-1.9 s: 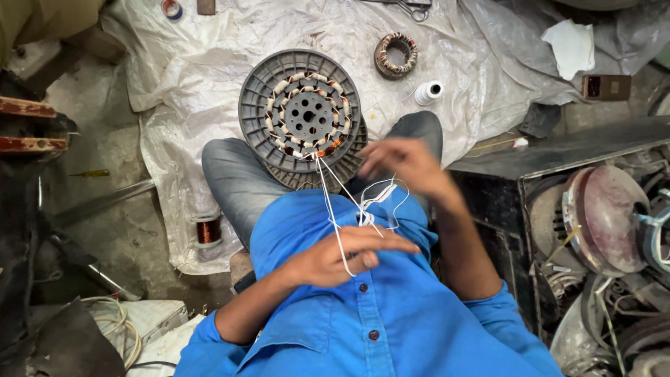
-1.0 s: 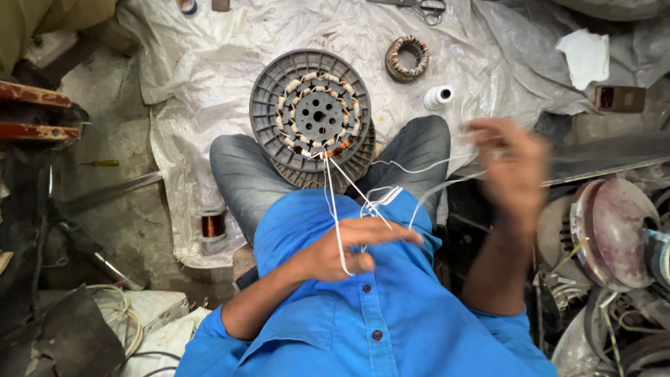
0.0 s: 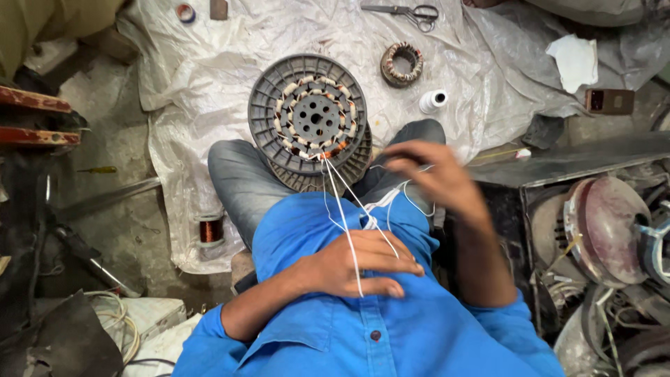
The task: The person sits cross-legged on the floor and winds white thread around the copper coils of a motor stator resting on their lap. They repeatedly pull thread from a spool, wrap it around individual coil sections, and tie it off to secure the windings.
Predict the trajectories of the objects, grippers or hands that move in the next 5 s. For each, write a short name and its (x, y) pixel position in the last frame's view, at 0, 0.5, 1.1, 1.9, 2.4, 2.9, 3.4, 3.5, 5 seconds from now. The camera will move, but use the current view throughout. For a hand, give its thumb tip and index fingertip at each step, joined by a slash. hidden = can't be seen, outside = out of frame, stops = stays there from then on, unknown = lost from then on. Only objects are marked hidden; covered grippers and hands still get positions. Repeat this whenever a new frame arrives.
white thread: (366, 215) (388, 213) (365, 203) (358, 210) (346, 227) (375, 220) (370, 213) (370, 213) (387, 207)
left hand: (397, 299)/(417, 270) (365, 233)/(382, 190) (390, 277)/(413, 256) (358, 203)/(365, 208) (319, 184)/(321, 169) (365, 225)/(362, 216) (333, 193)/(336, 181) (325, 175)/(326, 162) (319, 173)/(324, 167)
right hand: (396, 172)/(392, 160) (512, 257)/(499, 277) (370, 195)/(362, 191) (339, 172)/(337, 169) (358, 248)/(352, 246) (429, 232)/(414, 223) (351, 179)/(344, 174) (351, 182)/(345, 178) (342, 189)/(333, 186)

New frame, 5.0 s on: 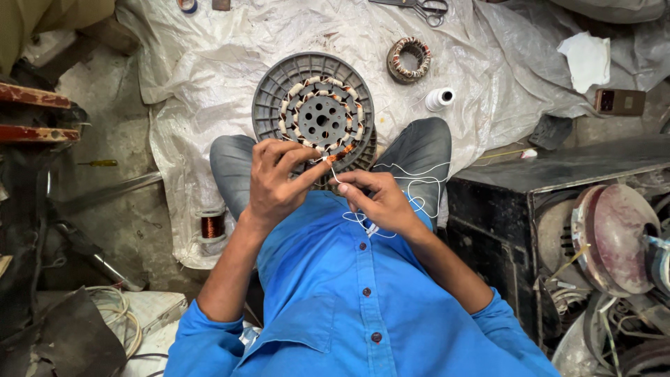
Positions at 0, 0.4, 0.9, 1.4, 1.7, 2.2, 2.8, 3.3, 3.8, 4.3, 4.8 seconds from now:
white thread: (387, 206) (385, 206) (389, 203) (404, 198) (404, 196) (403, 193) (403, 192) (400, 191) (370, 215) stops
right hand: (342, 188)/(332, 183) (343, 183)/(334, 178) (341, 186)/(332, 182) (341, 187)/(332, 185) (342, 186)/(333, 179) (326, 189)/(318, 178) (327, 201)/(320, 192) (320, 200)/(316, 191) (325, 151)/(328, 146) (322, 132)/(325, 131) (324, 144)/(323, 140)

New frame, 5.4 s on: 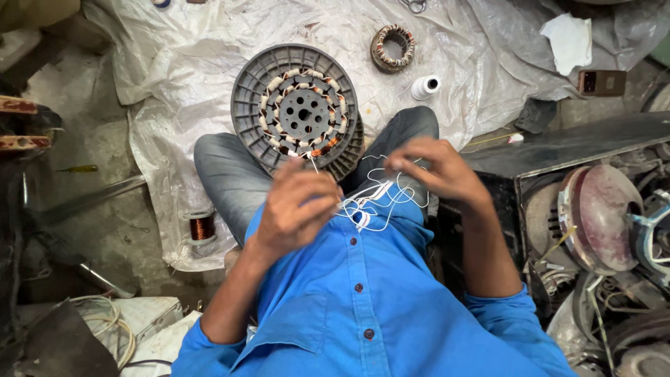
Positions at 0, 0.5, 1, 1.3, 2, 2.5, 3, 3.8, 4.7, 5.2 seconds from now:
white thread: (372, 201) (357, 210) (362, 211) (361, 212) (353, 215) (351, 216) (350, 216) (353, 215) (326, 218) (333, 214)
left hand: (337, 205)/(334, 201) (311, 218)/(309, 225) (313, 192)/(312, 191) (344, 201)/(339, 178) (326, 197)/(327, 203) (311, 190)/(314, 195) (320, 193)/(318, 194) (313, 177)/(318, 166) (325, 214)/(329, 205) (301, 218)/(323, 200)
right hand: (396, 161)/(393, 159) (377, 150)/(374, 146) (391, 120)/(393, 115) (368, 173)/(365, 160) (345, 195)/(342, 185) (346, 138)/(346, 130) (337, 131)/(338, 124) (312, 124)/(311, 114) (350, 235)/(354, 229) (353, 184)/(345, 182)

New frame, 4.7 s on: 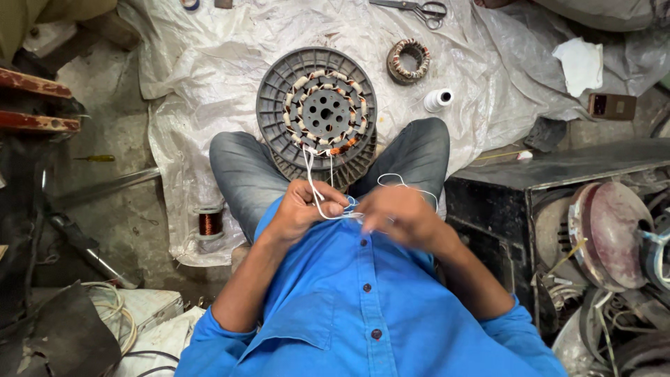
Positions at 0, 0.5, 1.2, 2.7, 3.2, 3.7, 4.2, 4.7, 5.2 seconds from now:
white thread: (340, 213) (348, 209) (341, 213) (340, 210) (313, 200) (323, 171) (341, 161) (326, 154) (328, 130)
left hand: (339, 209)/(343, 202) (317, 211)/(338, 195) (299, 212)/(332, 203) (293, 216)/(326, 205) (297, 218)/(330, 209) (291, 218)/(326, 208) (305, 188)/(318, 202) (302, 138)/(312, 149) (321, 157)/(318, 147)
right hand: (364, 230)/(368, 224) (369, 181)/(361, 178) (365, 170)/(369, 149) (375, 171)/(374, 154) (403, 146)/(409, 126) (461, 122)/(479, 103) (437, 142)/(439, 137) (334, 178)/(333, 167) (339, 177)/(343, 171)

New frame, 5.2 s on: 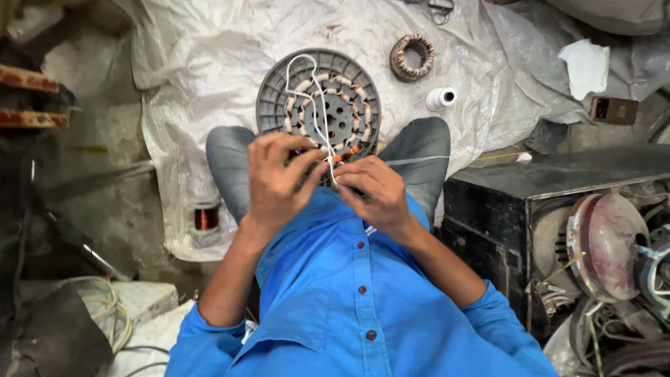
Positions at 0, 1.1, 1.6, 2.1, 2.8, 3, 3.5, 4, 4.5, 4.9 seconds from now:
white thread: (327, 136) (318, 131) (319, 130) (326, 143) (357, 224) (351, 197) (336, 180) (339, 184) (343, 222) (344, 216)
left hand: (319, 164)/(316, 154) (327, 166)/(322, 160) (332, 174)/(328, 159) (328, 169)/(322, 156) stops
right hand: (337, 184)/(341, 178) (338, 154)/(333, 150) (353, 150)/(362, 144) (377, 284)/(378, 282) (399, 331)/(386, 315) (371, 218)/(383, 192) (336, 224)/(341, 218) (338, 202)/(335, 199) (339, 194)/(353, 179) (328, 197)/(323, 199)

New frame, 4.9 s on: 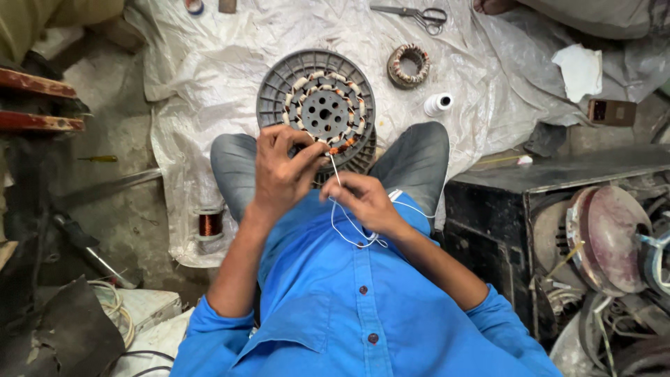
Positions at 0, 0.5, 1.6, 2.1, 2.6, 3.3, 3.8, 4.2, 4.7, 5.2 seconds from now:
white thread: (343, 209) (350, 202) (349, 203) (406, 186) (356, 176) (281, 169) (316, 202) (276, 174) (258, 186) (289, 182)
left hand: (325, 161)/(323, 146) (315, 165)/(318, 147) (333, 196)/(339, 179) (352, 212)/(353, 199) (291, 197)/(290, 193) (157, 172)/(166, 174) (287, 216)/(301, 210) (248, 196)/(229, 179) (83, 200)/(105, 207) (349, 230)/(347, 206)
right hand: (328, 190)/(323, 193) (344, 199)/(340, 207) (351, 225)/(356, 219) (495, 158)/(481, 164) (433, 158)/(440, 155) (404, 171)/(406, 164) (364, 208)/(365, 199) (375, 204)/(376, 196) (409, 180)/(409, 172) (360, 222)/(360, 213)

